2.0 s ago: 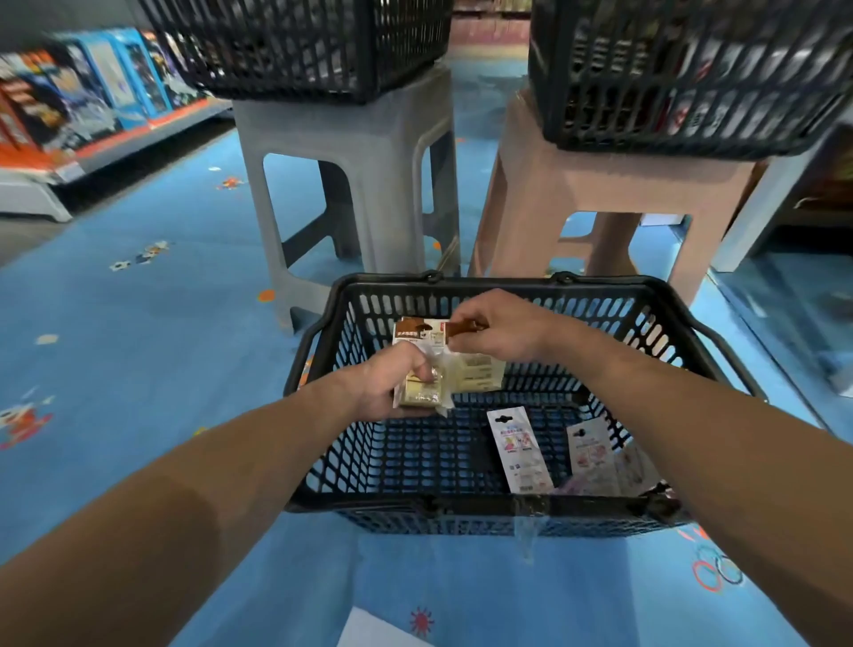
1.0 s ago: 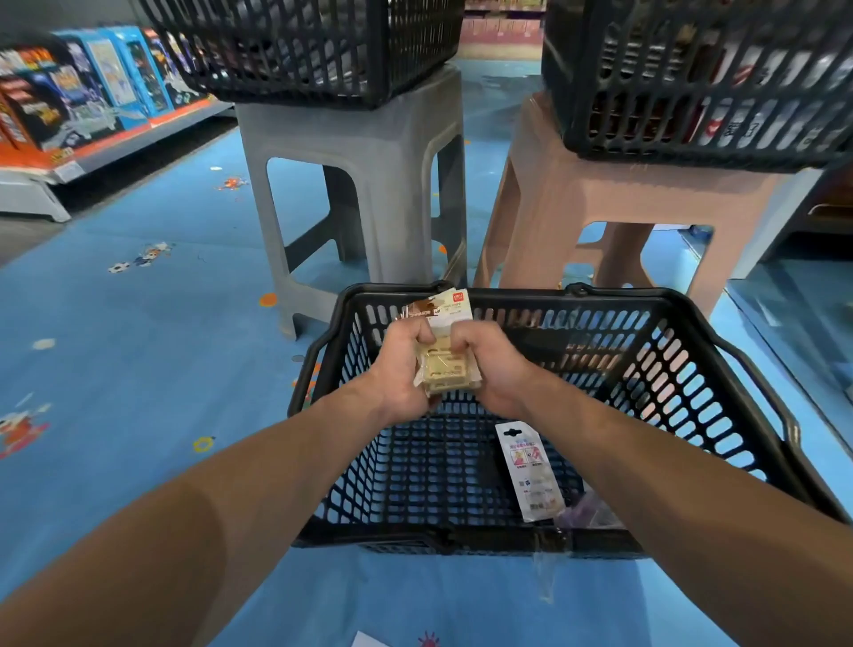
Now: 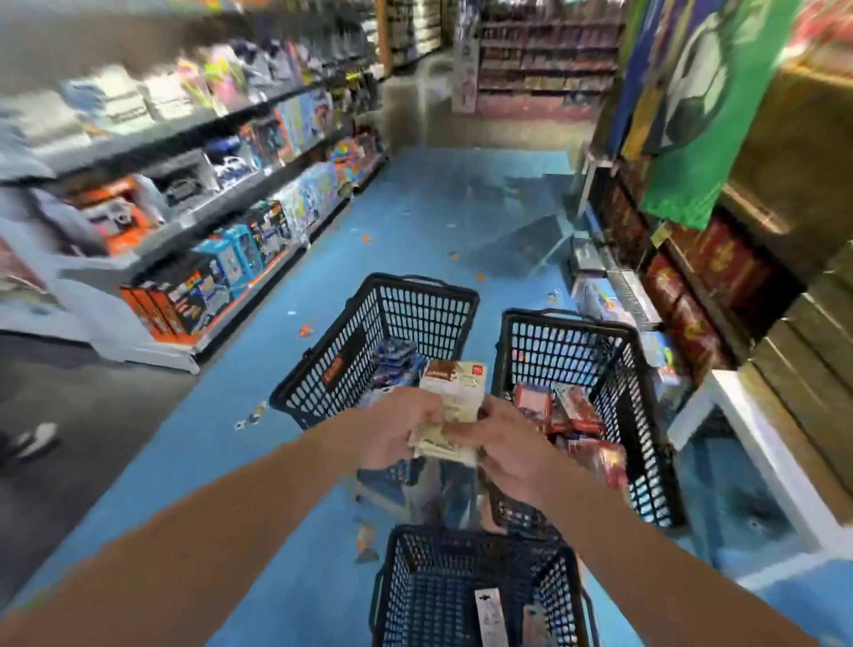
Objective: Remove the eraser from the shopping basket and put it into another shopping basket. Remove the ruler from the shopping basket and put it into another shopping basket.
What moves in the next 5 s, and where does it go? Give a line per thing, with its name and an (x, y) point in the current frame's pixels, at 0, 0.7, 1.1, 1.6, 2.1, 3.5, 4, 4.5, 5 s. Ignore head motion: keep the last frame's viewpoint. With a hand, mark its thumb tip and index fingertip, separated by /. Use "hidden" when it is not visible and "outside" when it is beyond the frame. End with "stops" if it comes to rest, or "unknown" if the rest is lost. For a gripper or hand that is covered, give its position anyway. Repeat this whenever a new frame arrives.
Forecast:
yellow eraser packs: (450, 407) (422, 317) (435, 353) (436, 358) (428, 342) hidden hidden hidden hidden
pink and purple cartoon eraser packs: (490, 618) (490, 618) (490, 618) (490, 618) (490, 618) (490, 618) (490, 618) (492, 620) (468, 589)
left hand: (446, 420)/(453, 415) (415, 335)/(415, 331) (428, 368)/(437, 366) (432, 373)/(437, 373) (422, 359)/(427, 354) (487, 637)/(475, 626) (463, 625)/(459, 614) (480, 617)/(477, 615) (477, 598)/(473, 603)
right hand: (444, 435)/(436, 403) (416, 331)/(415, 318) (427, 363)/(431, 355) (435, 369)/(436, 364) (426, 347)/(429, 339) outside (478, 643)/(480, 633) (485, 630)/(485, 619) (477, 614)/(473, 583)

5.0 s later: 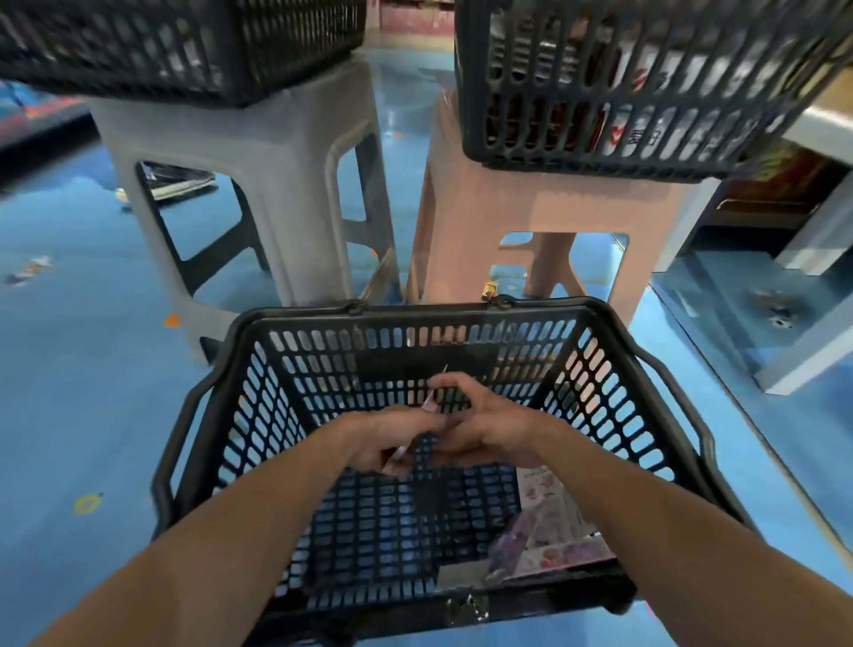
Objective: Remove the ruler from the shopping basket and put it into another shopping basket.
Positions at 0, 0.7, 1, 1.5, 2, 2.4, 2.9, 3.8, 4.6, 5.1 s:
pink and purple cartoon eraser packs: (417, 424) (407, 421) (404, 419) (420, 440) (439, 445) (432, 442) (433, 447) (423, 408) (431, 446) (437, 433)
ruler in a long cartoon sleeve: (522, 563) (522, 563) (522, 563) (522, 563) (512, 538) (417, 519) stops
blue pencil sharpener pack: hidden hidden hidden hidden hidden (510, 516) (468, 526) (448, 418) (483, 510) (479, 435)
left hand: (438, 433)/(431, 443) (413, 439)/(415, 431) (430, 440)/(429, 436) (430, 459)/(432, 447) (443, 459)/(452, 448) (436, 461)/(445, 447) (436, 467)/(446, 451) (442, 425)/(451, 422) (424, 460)/(436, 456) (426, 444)/(443, 435)
right hand: (441, 450)/(427, 399) (469, 461)/(484, 474) (443, 398)/(460, 423) (484, 484)/(486, 484) (540, 537)/(523, 520) (521, 479)/(525, 471) (493, 526)/(489, 472) (454, 416)/(460, 420) (488, 496)/(511, 497) (503, 421)/(502, 428)

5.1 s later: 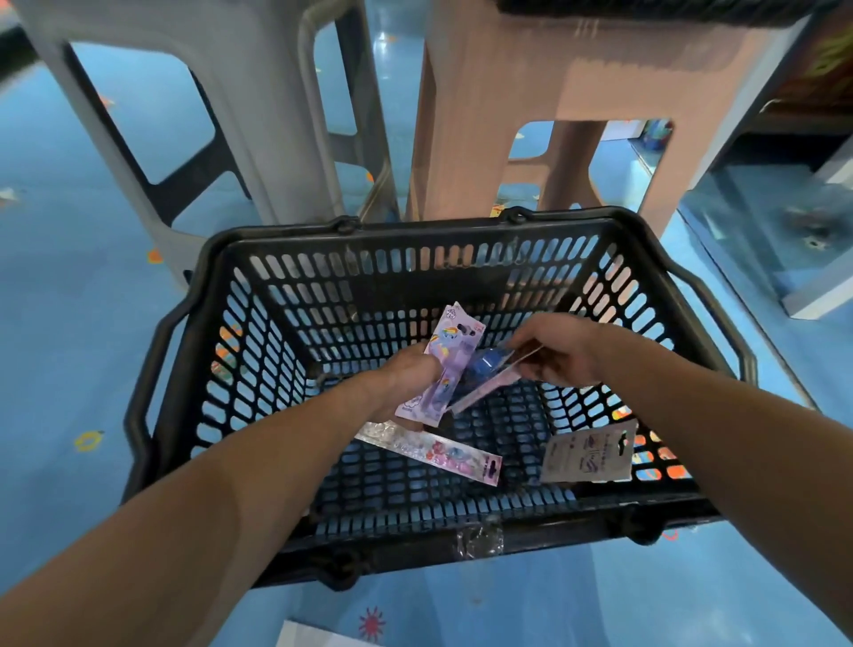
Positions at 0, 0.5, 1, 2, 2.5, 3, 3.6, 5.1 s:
pink and purple cartoon eraser packs: (443, 364) (450, 349) (452, 400) (431, 328) (441, 323) (465, 317) (441, 291) (359, 267)
blue pencil sharpener pack: (488, 365) (513, 367) (537, 369) (485, 329) hidden hidden (502, 264) hidden
left hand: (431, 376)/(448, 367) (477, 404)/(461, 348) (432, 444)/(439, 404) (442, 371)/(434, 336) (483, 372)/(452, 324) (472, 369)/(459, 326) (457, 340)/(451, 315) (381, 282)/(394, 287)
right hand: (514, 350)/(513, 358) (512, 325)/(495, 329) (545, 352)/(555, 363) (520, 323)/(511, 333) (513, 307)/(497, 325) (534, 258)/(527, 278) (477, 302)/(481, 285) (471, 308)/(433, 197)

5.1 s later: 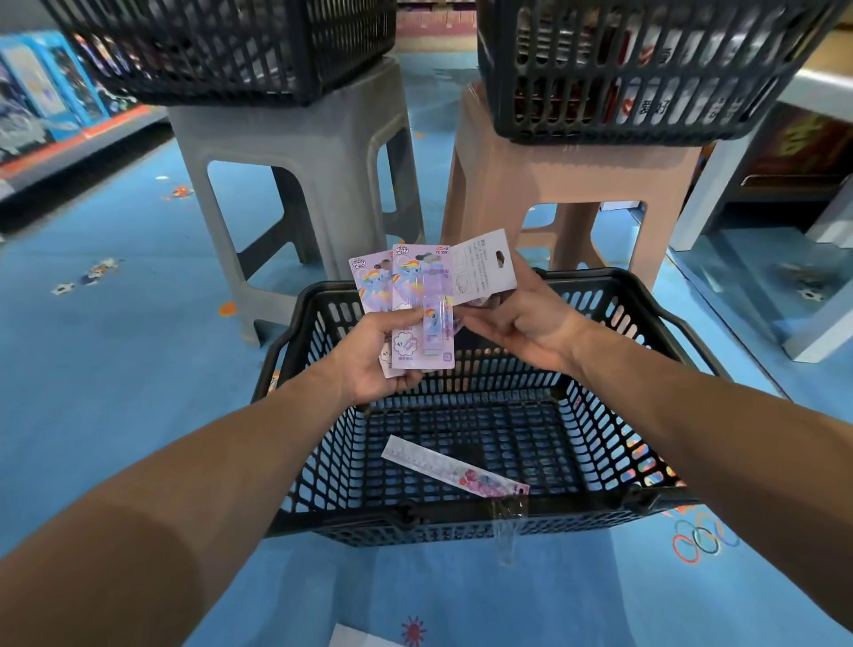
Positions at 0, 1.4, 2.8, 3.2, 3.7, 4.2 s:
pink and purple cartoon eraser packs: (413, 307) (411, 312) (432, 392) (446, 414) stops
ruler in a long cartoon sleeve: (453, 471) (453, 471) (453, 471) (453, 471) (453, 471) (472, 462)
blue pencil sharpener pack: hidden (529, 297) (507, 386) (514, 427) stops
left hand: (430, 317)/(438, 323) (419, 324)/(429, 325) (436, 400)/(436, 407) (446, 427)/(445, 427) stops
right hand: (497, 338)/(467, 257) (528, 280)/(523, 272) (517, 381)/(510, 385) (495, 481)/(518, 480) (496, 477)/(514, 484) (504, 483)/(517, 496)

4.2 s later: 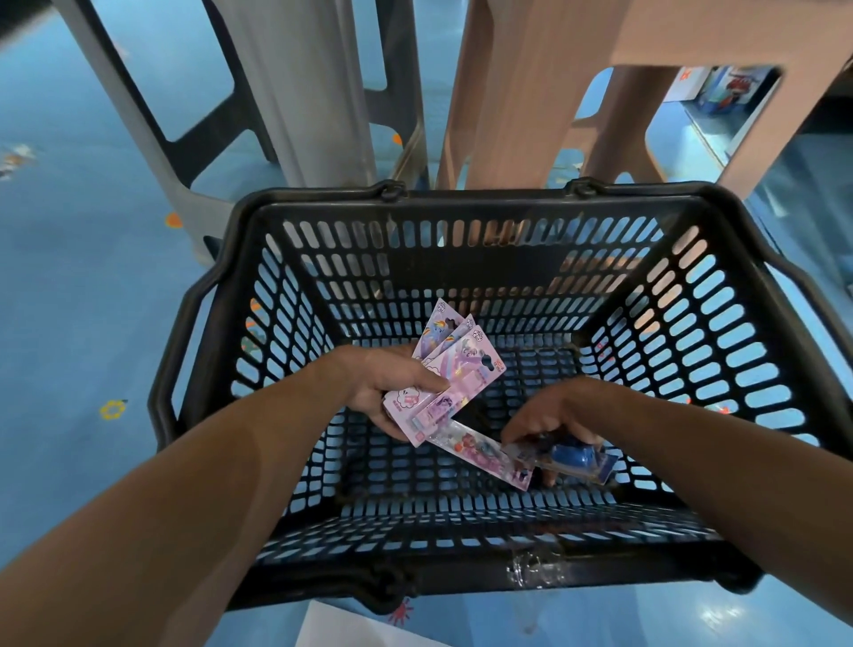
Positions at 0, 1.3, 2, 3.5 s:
pink and purple cartoon eraser packs: (445, 375) (457, 407) (458, 409) (419, 273)
ruler in a long cartoon sleeve: (478, 452) (484, 452) (490, 454) (450, 357)
blue pencil sharpener pack: (570, 458) (570, 458) (570, 458) (550, 350)
left hand: (444, 391)/(441, 385) (448, 412)/(453, 398) (447, 410)/(450, 394) (433, 304)/(428, 284)
right hand: (510, 452)/(525, 467) (493, 450)/(494, 436) (492, 435)/(520, 431) (481, 242)/(475, 234)

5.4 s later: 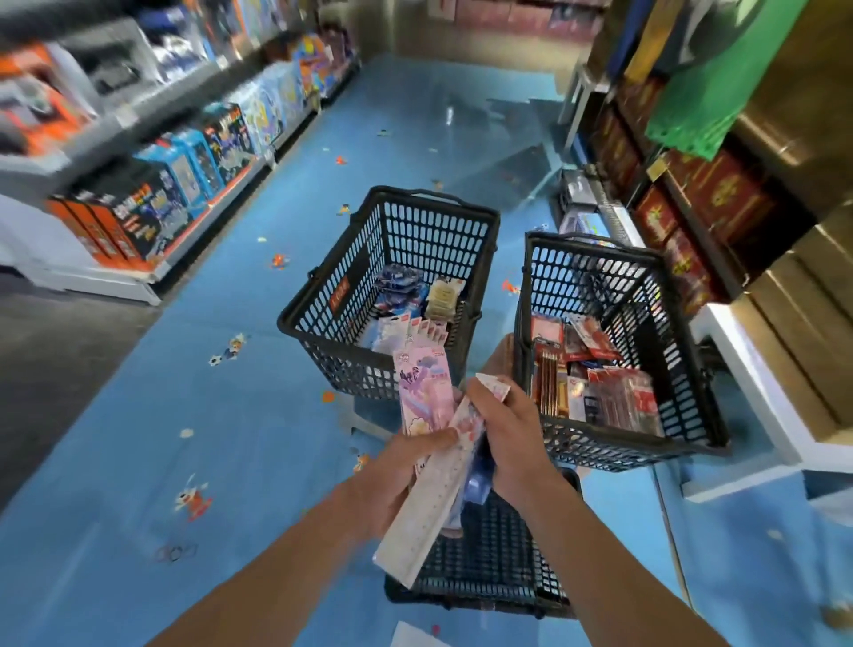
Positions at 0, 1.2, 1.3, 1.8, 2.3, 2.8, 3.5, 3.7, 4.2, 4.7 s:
pink and purple cartoon eraser packs: (424, 390) (392, 261) (396, 268) (404, 286) (400, 236) (492, 196) (576, 284) (570, 292) (575, 291) (535, 225)
ruler in a long cartoon sleeve: (440, 483) (440, 305) (444, 341) hidden hidden hidden hidden hidden hidden hidden
blue pencil sharpener pack: (476, 478) (437, 306) (437, 321) (427, 338) (432, 273) (526, 245) (619, 322) (608, 333) hidden hidden
left hand: (463, 440)/(474, 439) (406, 273)/(384, 267) (408, 280)/(388, 275) (421, 292)/(407, 301) (418, 241)/(429, 260) (517, 205)/(526, 222) (598, 293)/(586, 306) (599, 298)/(568, 312) (599, 306)/(584, 303) (529, 220)/(540, 234)
right hand: (465, 382)/(465, 392) (439, 271)/(440, 281) (439, 281)/(447, 295) (431, 301)/(446, 306) (442, 270)/(441, 253) (539, 236)/(529, 253) (604, 325)/(618, 336) (601, 335)/(613, 345) (607, 279)/(595, 297) (544, 233)/(543, 231)

